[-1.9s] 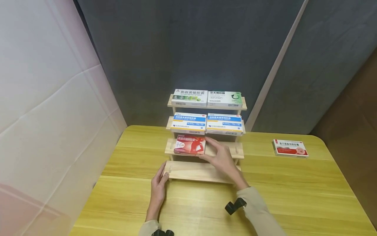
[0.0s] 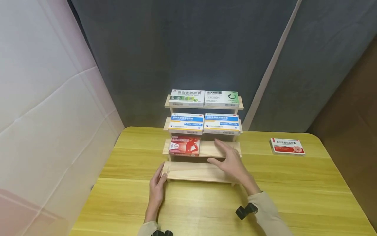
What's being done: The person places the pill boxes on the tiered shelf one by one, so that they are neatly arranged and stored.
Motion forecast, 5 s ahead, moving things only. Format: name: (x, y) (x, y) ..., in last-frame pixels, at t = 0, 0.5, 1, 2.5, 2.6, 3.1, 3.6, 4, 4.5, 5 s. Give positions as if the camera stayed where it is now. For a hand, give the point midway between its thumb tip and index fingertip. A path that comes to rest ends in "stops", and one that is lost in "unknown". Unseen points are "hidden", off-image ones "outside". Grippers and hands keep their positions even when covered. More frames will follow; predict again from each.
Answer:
right hand: (203, 148) (211, 148) (220, 149) (244, 152) (245, 151) (252, 151) (262, 148) (270, 148) (278, 149) (281, 153)

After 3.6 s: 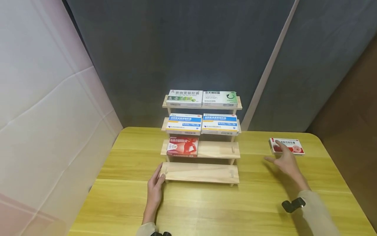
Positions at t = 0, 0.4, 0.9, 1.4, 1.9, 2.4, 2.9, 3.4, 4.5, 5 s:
white pill box with red stripe: (287, 147) (287, 147) (287, 147) (285, 146) (280, 148) (275, 147) (273, 147) (273, 148) (270, 150) (268, 152)
right hand: (261, 148) (270, 148) (278, 149) (280, 153) (285, 152) (277, 152) (275, 153) (273, 155) (271, 158) (269, 160)

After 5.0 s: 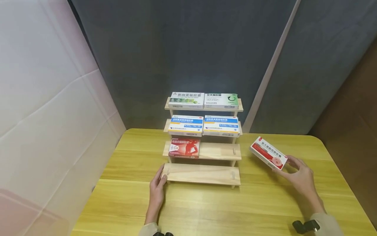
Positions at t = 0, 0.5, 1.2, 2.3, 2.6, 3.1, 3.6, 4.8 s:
white pill box with red stripe: (269, 153) (265, 155) (257, 157) (234, 152) (228, 151) (222, 149) (220, 148) (219, 148)
right hand: (271, 162) (269, 164) (261, 166) (240, 157) (234, 154) (228, 152) (226, 149) (224, 151)

